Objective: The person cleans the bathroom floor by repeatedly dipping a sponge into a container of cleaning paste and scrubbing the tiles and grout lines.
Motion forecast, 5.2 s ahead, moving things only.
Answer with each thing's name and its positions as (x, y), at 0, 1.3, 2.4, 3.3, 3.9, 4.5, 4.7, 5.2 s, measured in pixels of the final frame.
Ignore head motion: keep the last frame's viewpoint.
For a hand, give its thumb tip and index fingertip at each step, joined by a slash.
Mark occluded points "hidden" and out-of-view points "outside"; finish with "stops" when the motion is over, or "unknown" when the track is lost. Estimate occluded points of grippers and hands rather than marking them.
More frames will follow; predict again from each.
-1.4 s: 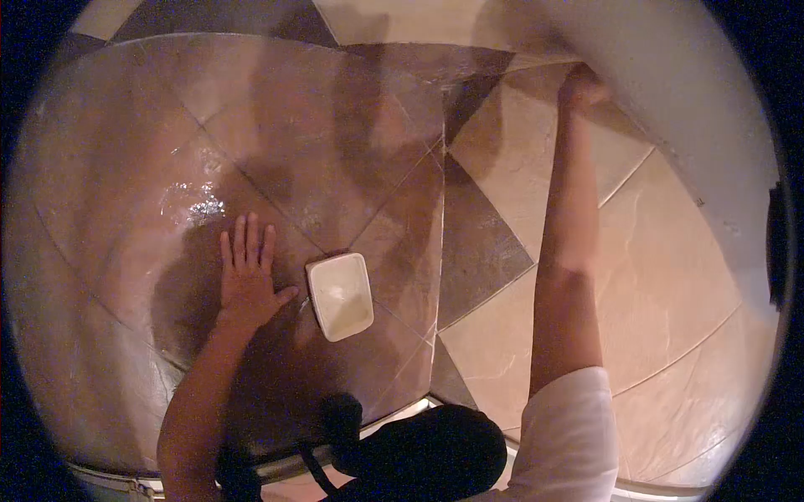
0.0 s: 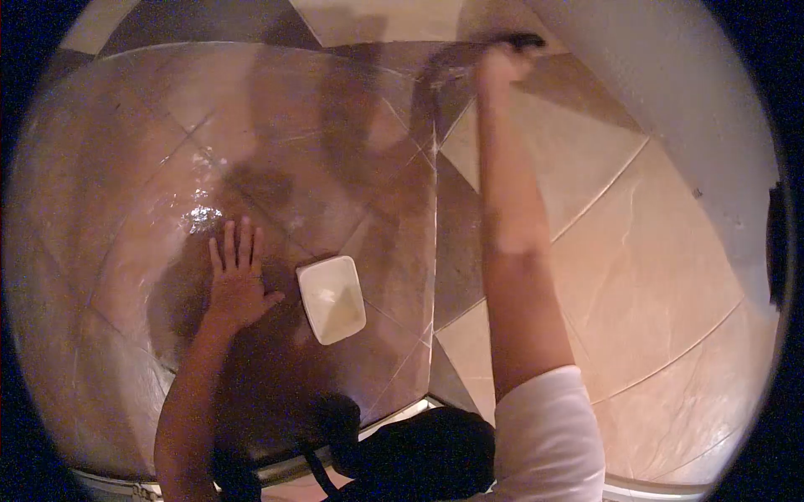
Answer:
dark scouring sponge: (523, 43) (516, 76) (503, 20) (481, 18) (370, 69) (359, 52) (451, 74) (370, 60)
left hand: (281, 297)/(255, 226) (287, 303)/(261, 235) (293, 303)/(268, 234) (294, 302)/(269, 236) (296, 303)/(272, 235) stops
right hand: (491, 35)/(502, 25) (523, 67)/(521, 53) (443, 5)/(492, 7) (461, 38)/(503, 19) (353, 60)/(370, 53) (374, 50)/(358, 49) (447, 56)/(436, 50) (356, 93)/(353, 58)

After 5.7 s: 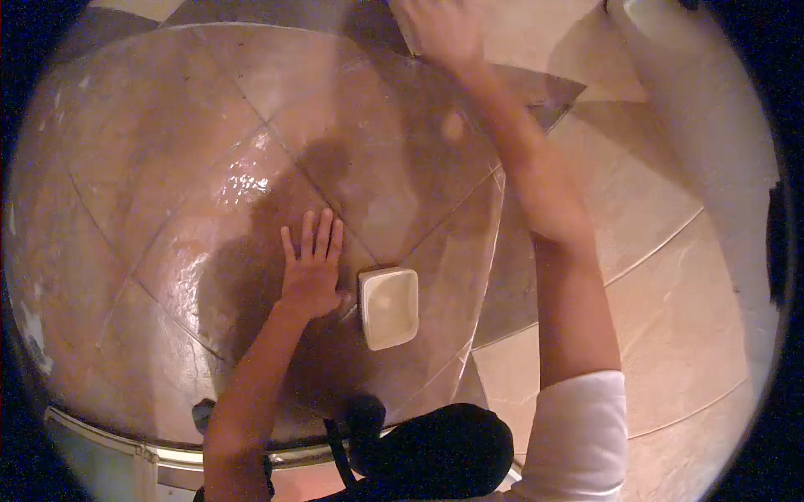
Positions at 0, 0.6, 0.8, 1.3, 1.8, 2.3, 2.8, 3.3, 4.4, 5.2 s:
dark scouring sponge: (417, 23) outside (496, 39) (445, 65) (404, 40) (419, 25) (402, 28) (239, 59) (194, 128) (475, 262)
left hand: (348, 296)/(336, 221) (345, 295)/(334, 222) (344, 295)/(333, 223) (344, 295)/(333, 223) (339, 294)/(332, 223) (342, 292)/(332, 221) (339, 286)/(333, 221) (340, 291)/(336, 226) (262, 268)/(238, 230) (247, 270)/(244, 231)
right hand: (417, 19)/outside (380, 21)/outside (479, 74)/(483, 36) (445, 64)/(455, 80) (381, 30)/(409, 53) (393, 41)/(406, 36) (381, 41)/(396, 28) (224, 96)/(224, 85) (197, 162)/(186, 138) (493, 257)/(472, 254)

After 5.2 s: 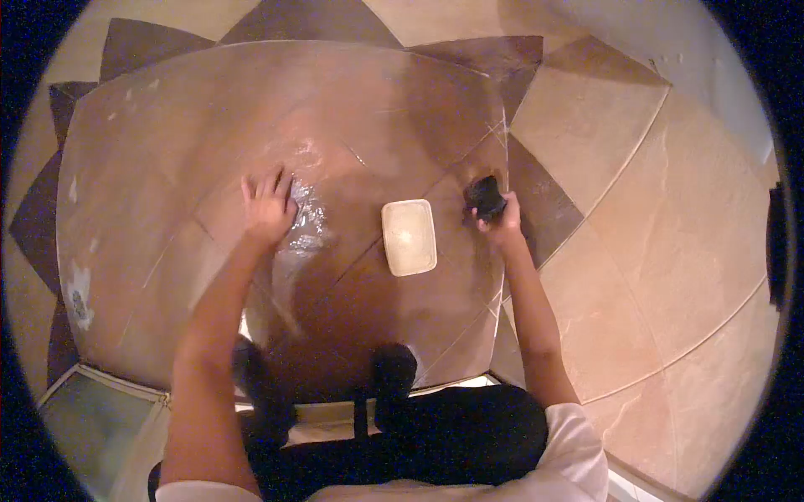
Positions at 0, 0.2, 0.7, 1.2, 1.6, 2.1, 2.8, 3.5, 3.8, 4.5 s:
dark scouring sponge: (485, 198) (458, 211) (413, 240) (199, 220) (244, 153) (305, 86) (225, 90) (242, 132) (179, 152) (96, 186)
left hand: (287, 203)/(286, 173) (233, 195)/(247, 170) (183, 249)/(183, 226) (159, 227)/(152, 201) (156, 228)/(147, 204) (144, 226)/(131, 206) (144, 201)/(131, 183) (253, 171)/(244, 139) (199, 189)/(186, 163) (125, 183)/(115, 176)
right hand: (499, 190)/(481, 192) (475, 199)/(458, 211) (410, 236)/(411, 231) (213, 235)/(203, 218) (240, 167)/(248, 156) (279, 108)/(280, 91) (207, 111)/(203, 98) (264, 134)/(265, 122) (292, 162)/(296, 139) (284, 164)/(285, 135)

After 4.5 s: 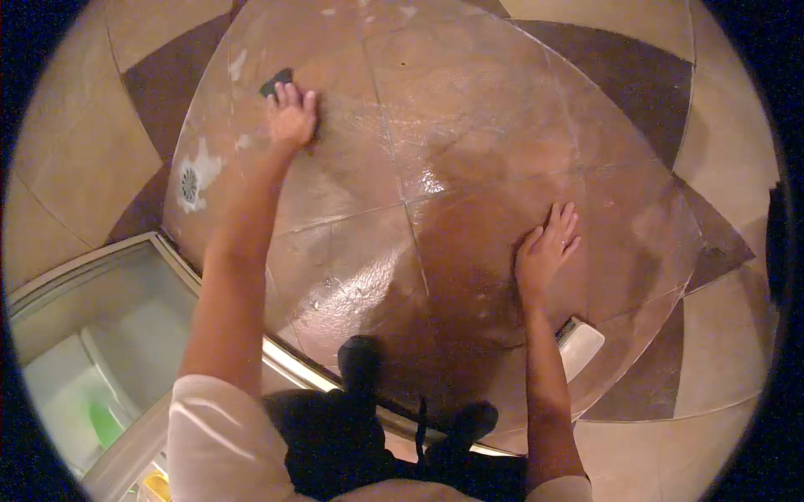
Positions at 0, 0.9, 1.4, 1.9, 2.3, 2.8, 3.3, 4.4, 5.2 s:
dark scouring sponge: (279, 85) (314, 202) (241, 195) (488, 204) (540, 244) (578, 248) (614, 369) (545, 389) (598, 409)
left hand: (326, 105)/(312, 87) (356, 252)/(330, 219) (287, 202)/(254, 190) (489, 274)/(491, 224) (530, 293)/(538, 251) (478, 267)/(499, 250) (485, 285)/(513, 249) (553, 345)/(574, 334) (555, 320)/(581, 309)
right hand: (539, 229)/(560, 204) (542, 233)/(560, 206) (545, 233)/(562, 209) (591, 351)/(602, 325) (538, 317)/(550, 298) (560, 276)/(574, 258) (602, 365)/(619, 364) (540, 400)/(548, 383) (586, 421)/(595, 409)

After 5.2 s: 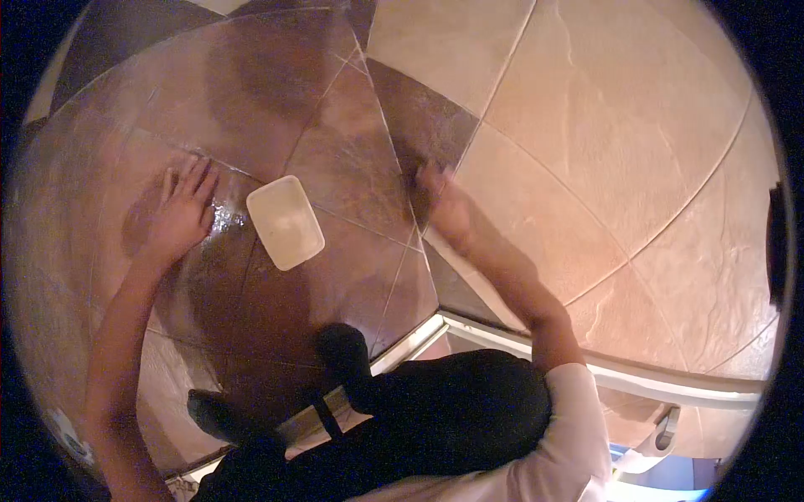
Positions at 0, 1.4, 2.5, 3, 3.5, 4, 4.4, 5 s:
dark scouring sponge: (422, 183) (438, 168) (386, 86) (403, 137) (399, 92) (393, 63) (381, 21) (377, 153)
right hand: (429, 206)/(420, 187) (426, 182)/(427, 153) (383, 112)/(381, 87) (393, 158)/(395, 130) (395, 102)/(388, 80) (398, 72)/(397, 46) (380, 36)/(383, 15) (377, 167)/(379, 144)

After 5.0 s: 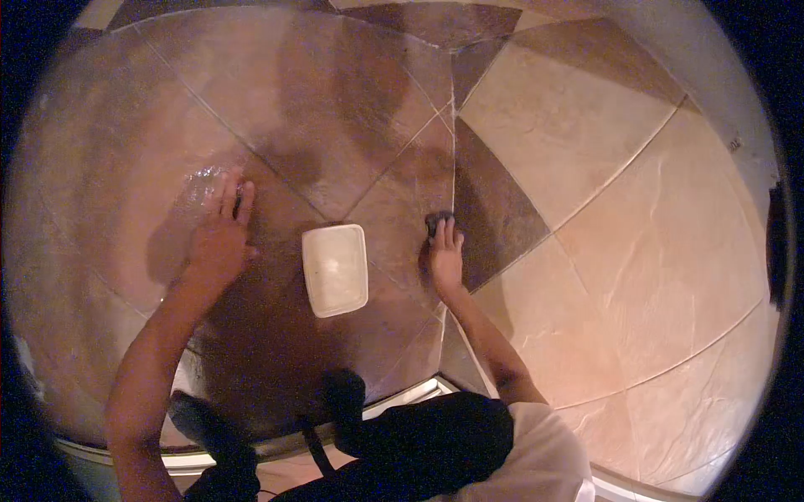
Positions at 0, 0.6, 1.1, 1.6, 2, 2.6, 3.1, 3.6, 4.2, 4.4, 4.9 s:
dark scouring sponge: (440, 225) (433, 83) (474, 126) (474, 141) (459, 98) (430, 102) (414, 82) (391, 49) (409, 131) (374, 85) (440, 270)
right hand: (435, 238)/(445, 216) (430, 84)/(435, 73) (449, 133)/(453, 129) (431, 138)/(438, 117) (459, 113)/(461, 91) (419, 112)/(437, 102) (395, 87)/(414, 78) (373, 63)/(395, 48) (394, 150)/(402, 125) (352, 99)/(358, 92) (413, 282)/(442, 263)

